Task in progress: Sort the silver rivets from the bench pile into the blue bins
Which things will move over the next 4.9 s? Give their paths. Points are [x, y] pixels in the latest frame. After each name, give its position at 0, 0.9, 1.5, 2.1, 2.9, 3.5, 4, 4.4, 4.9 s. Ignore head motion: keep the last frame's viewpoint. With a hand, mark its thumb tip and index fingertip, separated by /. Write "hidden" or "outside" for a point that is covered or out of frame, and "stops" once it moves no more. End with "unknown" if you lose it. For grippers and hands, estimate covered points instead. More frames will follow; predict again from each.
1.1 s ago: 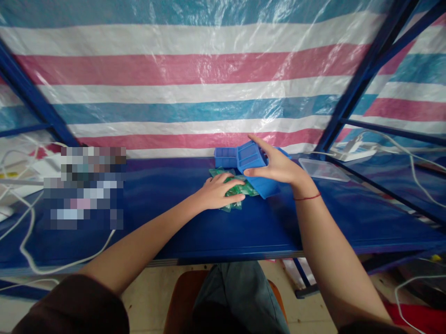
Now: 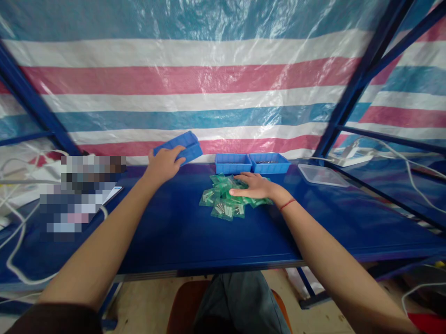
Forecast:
blue plastic bin: [180, 149] [198, 163] [196, 162] stops
blue plastic bin: [233, 163] [233, 163] [233, 163] [233, 163] [233, 163] [229, 158] [266, 190] [274, 194] [277, 179]
pile of silver rivets: hidden hidden hidden [230, 160] [230, 160] [248, 176] [266, 191] [270, 196] [272, 183]
left hand: [185, 159]/[185, 151] [197, 166]/[200, 161] [198, 168]/[201, 160] [227, 212]/[230, 184] [234, 205]/[233, 186] [233, 226]/[238, 200] [227, 218]/[232, 185] [234, 216]/[236, 188] [235, 219]/[232, 199]
right hand: [233, 193]/[234, 179] [216, 197]/[217, 176] [228, 206]/[224, 178] [238, 201]/[231, 188] [239, 185]/[237, 180] [239, 161]/[236, 160] [283, 205]/[283, 196] [286, 209]/[284, 186] [285, 184]/[290, 157]

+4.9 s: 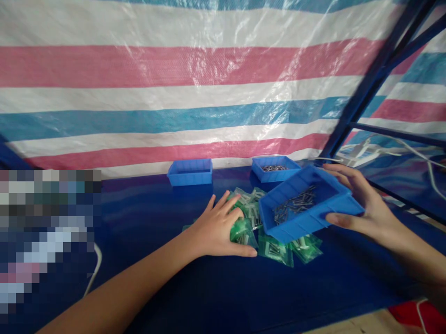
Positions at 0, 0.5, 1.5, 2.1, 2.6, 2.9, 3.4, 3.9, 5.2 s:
blue plastic bin: [307, 203] [275, 195] [284, 176] [239, 168] [234, 173] stops
pile of green packets: [252, 228] [246, 229] [246, 229] [246, 229] [246, 229] [246, 229] [246, 229] [253, 223] [271, 228]
pile of silver rivets: [295, 204] [283, 210] [259, 221] [259, 221] [259, 221] [259, 221] [259, 221] [254, 215] [259, 226]
left hand: [253, 259]/[242, 224] [246, 244]/[250, 205] [248, 245]/[256, 219] [195, 178]/[193, 170] [191, 180]/[189, 177] [192, 180]/[193, 176] [206, 188]/[198, 170] [233, 234]/[233, 209] [251, 237]/[252, 210]
right hand: [320, 211]/[321, 172] [275, 200]/[259, 166] [280, 180]/[264, 141] [247, 175]/[253, 161] [245, 177]/[246, 175] [245, 177]/[246, 176] [250, 181]/[247, 169] [252, 222]/[246, 212] [260, 193]/[249, 195]

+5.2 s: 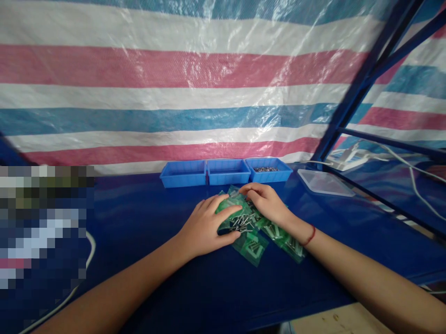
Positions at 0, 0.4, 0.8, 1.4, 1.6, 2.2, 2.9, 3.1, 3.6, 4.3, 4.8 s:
blue plastic bin: [268, 170] [268, 170] [269, 170] [295, 173] [284, 180] [273, 189] [261, 191] [257, 191] [251, 191] [279, 179] [282, 167]
left hand: [237, 234]/[240, 208] [235, 230]/[241, 208] [235, 229]/[242, 208] [235, 229]/[241, 209] [238, 235]/[241, 208] [237, 235]/[241, 209] [260, 247]/[262, 213] [259, 246]/[256, 204] [253, 234]/[255, 211] stops
right hand: [249, 192]/[238, 194] [284, 165]/[284, 159] [283, 168]/[285, 174] [327, 154]/[323, 159] [317, 158]/[320, 159] [296, 171]/[285, 157] [262, 204]/[263, 158] [256, 209]/[258, 160] [249, 207]/[252, 157] [275, 187]/[286, 138] [303, 159]/[302, 153]

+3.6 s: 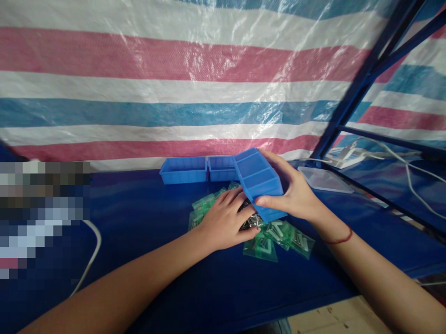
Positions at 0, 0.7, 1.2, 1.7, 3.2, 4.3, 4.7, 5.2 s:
blue plastic bin: [261, 184] [287, 172] [286, 163] [273, 166] [269, 166] stops
pile of green packets: [254, 229] [254, 229] [254, 229] [254, 229] [254, 229] [252, 227] [247, 220] [245, 223]
pile of silver rivets: [254, 220] [254, 220] [254, 220] [254, 220] [253, 218] [241, 217] [238, 210] [240, 218]
left hand: [257, 229]/[258, 207] [257, 228]/[262, 208] [256, 228]/[261, 209] [255, 229]/[261, 209] [252, 211]/[252, 198] [232, 188]/[233, 179] [228, 232]/[221, 192] [235, 224]/[219, 179]
right hand: [255, 202]/[258, 151] [282, 181]/[293, 131] [306, 155]/[305, 149] [293, 162]/[290, 163] [250, 231]/[244, 187] [236, 208]/[233, 192] [230, 220]/[228, 193] [233, 187]/[227, 180]

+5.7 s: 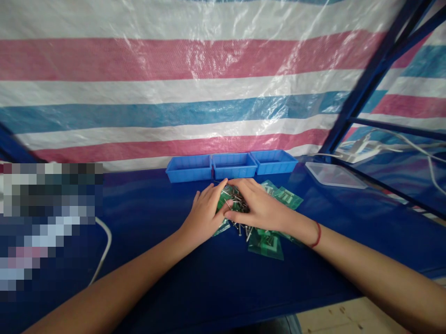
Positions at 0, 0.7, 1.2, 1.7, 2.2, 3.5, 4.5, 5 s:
pile of green packets: [252, 217] [259, 219] [260, 219] [262, 217] [263, 218] [263, 214] [269, 212] [264, 216]
pile of silver rivets: [239, 208] [247, 214] [251, 208] [250, 205] [254, 205] [251, 209] [258, 208] [258, 208]
small green packet: hidden hidden hidden hidden hidden hidden [253, 196] [247, 189]
left hand: [229, 203]/[228, 182] [245, 209]/[244, 187] [253, 256]/[252, 197] [247, 216]/[250, 196] [236, 201]/[243, 194] [245, 226]/[233, 186] [253, 212]/[246, 192] [240, 191]/[243, 180]
right hand: [228, 218]/[225, 185] [249, 191]/[243, 185] [254, 217]/[246, 191] [257, 203]/[249, 200] [256, 186]/[249, 184] [263, 222]/[255, 217] [264, 188]/[268, 198] [262, 195]/[260, 192]

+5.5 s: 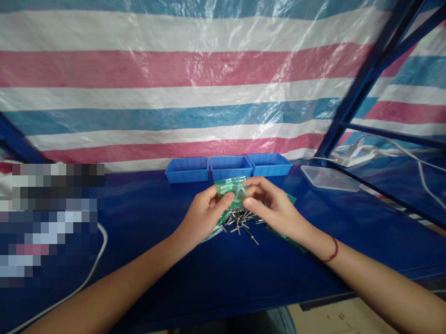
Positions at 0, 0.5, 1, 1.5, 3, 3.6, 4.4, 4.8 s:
small green packet: [231, 191] [195, 157] hidden hidden hidden hidden hidden hidden
small green packet: hidden [208, 224] [208, 224] [201, 214] [228, 198] [203, 163] hidden hidden
left hand: [237, 196]/[239, 195] [196, 158]/[184, 148] [213, 200]/[199, 205] [201, 217]/[192, 217] [232, 197]/[232, 198] [201, 163]/[194, 155] [217, 203]/[213, 191] [222, 197]/[216, 199]
right hand: [244, 200]/[242, 190] [258, 176]/[256, 171] [250, 188]/[250, 192] [245, 200]/[246, 207] [244, 199]/[239, 191] [252, 182]/[249, 189] [242, 198]/[242, 202] [240, 201]/[246, 217]

